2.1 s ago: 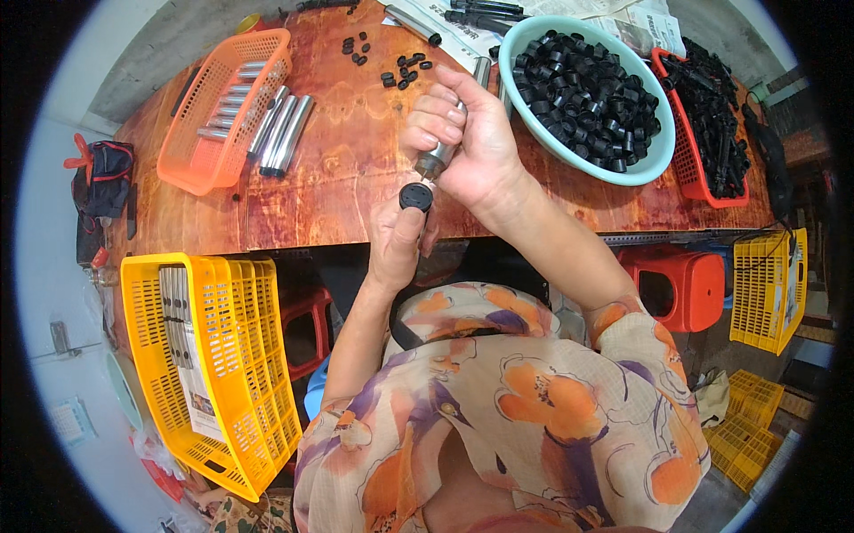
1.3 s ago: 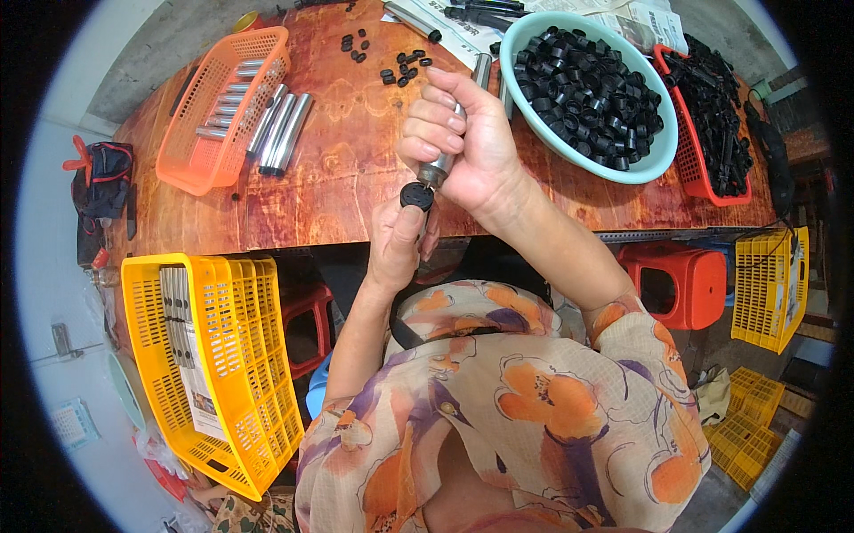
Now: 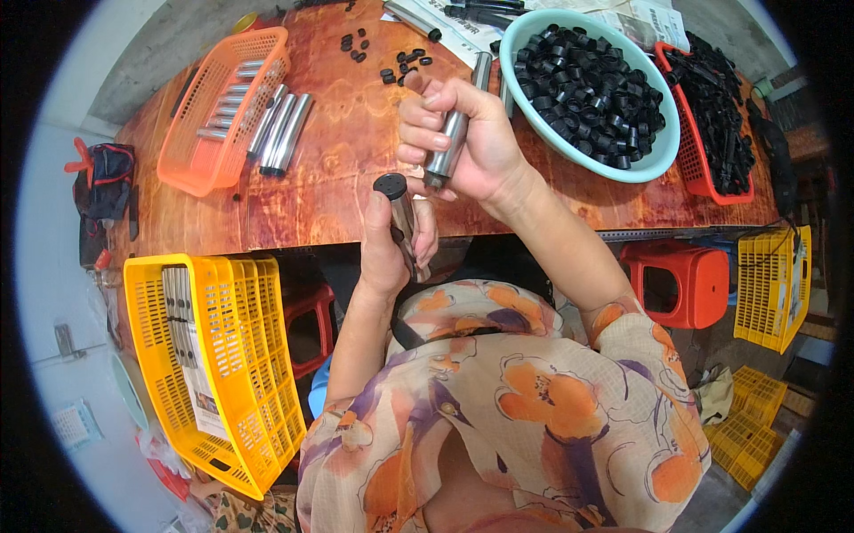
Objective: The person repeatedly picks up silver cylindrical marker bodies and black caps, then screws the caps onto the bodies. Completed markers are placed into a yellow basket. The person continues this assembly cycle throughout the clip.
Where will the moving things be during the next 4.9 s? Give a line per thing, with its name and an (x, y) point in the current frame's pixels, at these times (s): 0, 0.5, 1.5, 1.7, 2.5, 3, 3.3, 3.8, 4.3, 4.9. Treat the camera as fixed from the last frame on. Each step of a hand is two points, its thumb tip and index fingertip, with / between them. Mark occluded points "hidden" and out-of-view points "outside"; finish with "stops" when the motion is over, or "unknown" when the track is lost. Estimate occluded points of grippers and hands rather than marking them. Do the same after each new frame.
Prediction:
silver marker body with black cap: (403, 220) (398, 219) (410, 208) stops
steel cylindrical hand tool: (448, 141) (418, 148) (439, 139) (439, 141) (436, 145) (440, 149) (446, 143) (450, 145) stops
left hand: (364, 185)/(443, 200) (361, 179)/(430, 194) (408, 203)/(424, 225) (410, 203)/(424, 222) (424, 204)/(422, 231) (439, 203)/(426, 203) (450, 195)/(424, 188) (443, 207)/(424, 209) (433, 212)/(425, 220) (415, 216)/(424, 228)
right hand: (433, 95)/(426, 87) (378, 130)/(399, 98) (435, 57)/(466, 100) (433, 56)/(465, 101) (416, 82)/(451, 116) (408, 113)/(451, 133) (412, 107)/(458, 132) (441, 71)/(471, 107) stops

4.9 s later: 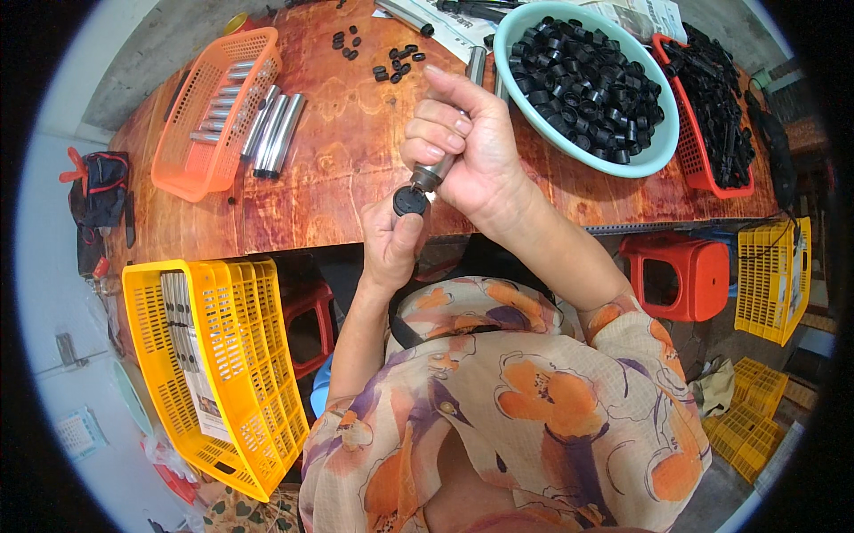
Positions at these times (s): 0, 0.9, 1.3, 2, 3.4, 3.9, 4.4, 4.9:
silver marker body with black cap: (408, 215) (406, 207) (399, 204) (400, 207) (411, 206) (412, 185) (417, 198) (439, 189)
steel cylindrical hand tool: (444, 149) (445, 146) (446, 141) (443, 144) (444, 150) (420, 122) (392, 155) (415, 130)
left hand: (410, 217)/(421, 228) (417, 201)/(420, 220) (418, 197)/(417, 211) (429, 197)/(420, 204) (440, 198)/(423, 202) (433, 176)/(424, 176) (455, 189)/(445, 169) (463, 186)/(444, 187)
right hand: (435, 70)/(470, 110) (454, 63)/(480, 113) (458, 57)/(486, 114) (451, 61)/(479, 116) (421, 82)/(452, 112) (352, 104)/(391, 130) (342, 178)/(393, 177) (366, 129)/(414, 147)

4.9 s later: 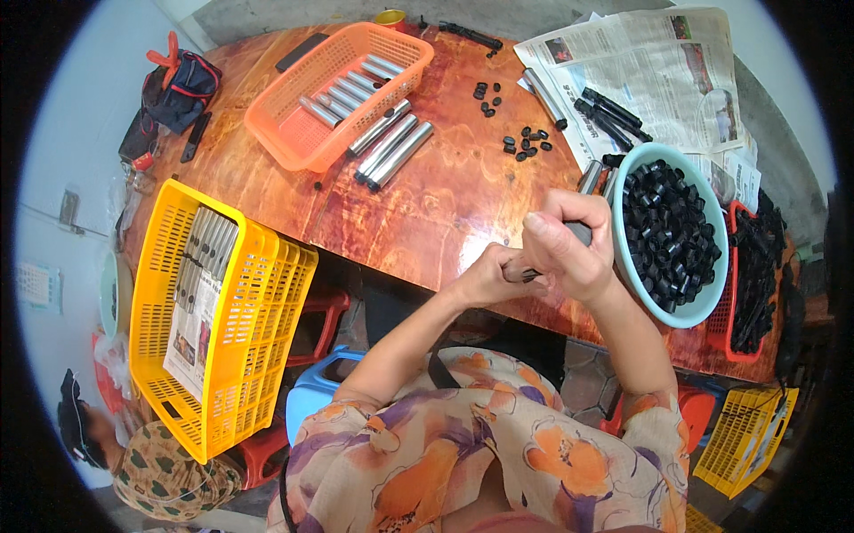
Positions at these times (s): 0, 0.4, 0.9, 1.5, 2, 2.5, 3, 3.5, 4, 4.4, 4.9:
silver marker body with black cap: (520, 273) (522, 248) (507, 257) (510, 264) (510, 273) (514, 274) (515, 274) (513, 276) (510, 274) (503, 274) (496, 274)
steel cylindrical hand tool: (566, 241) (577, 208) (566, 216) (571, 223) (569, 234) (577, 240) (582, 246) (581, 251) (584, 245) (563, 245) (561, 254)
left hand: (541, 280)/(525, 274) (541, 256)/(533, 253) (530, 281)/(510, 273) (518, 268)/(519, 263) (517, 273)/(518, 275) (519, 269)/(526, 275) (528, 276)/(523, 268) (522, 269)/(523, 261) (520, 276)/(517, 266) (512, 281)/(519, 247) (513, 270)/(512, 259)
right hand: (530, 219)/(555, 252) (562, 157)/(574, 199) (582, 151)/(585, 197) (599, 159)/(601, 198) (603, 161)/(602, 211) (610, 166)/(608, 226) (588, 180)/(587, 226) (549, 224)/(548, 255) (559, 209)/(560, 248) (564, 185)/(563, 229) (527, 224)/(522, 249)

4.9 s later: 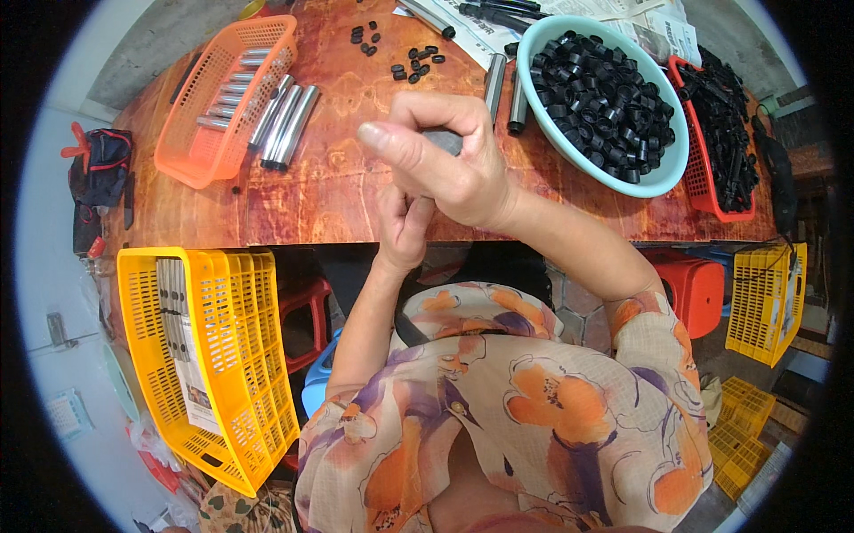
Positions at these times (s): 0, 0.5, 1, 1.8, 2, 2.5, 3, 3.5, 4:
steel cylindrical hand tool: (438, 151) (419, 148) (422, 141) (430, 140) (431, 136) stops
left hand: (428, 192)/(429, 182) (436, 196)/(428, 184) (410, 205)/(425, 173) (405, 203)/(426, 192) (410, 197)/(425, 192) (410, 190)/(422, 191) (410, 188)/(422, 189) (412, 187)/(424, 186) (420, 186)/(427, 176)
right hand: (376, 134)/(393, 163) (356, 124)/(397, 157) (407, 62)/(442, 116) (424, 59)/(449, 99) (428, 57)/(450, 96) (442, 50)/(461, 91) (441, 48)/(460, 93) (434, 53)/(463, 112) (428, 53)/(462, 109)

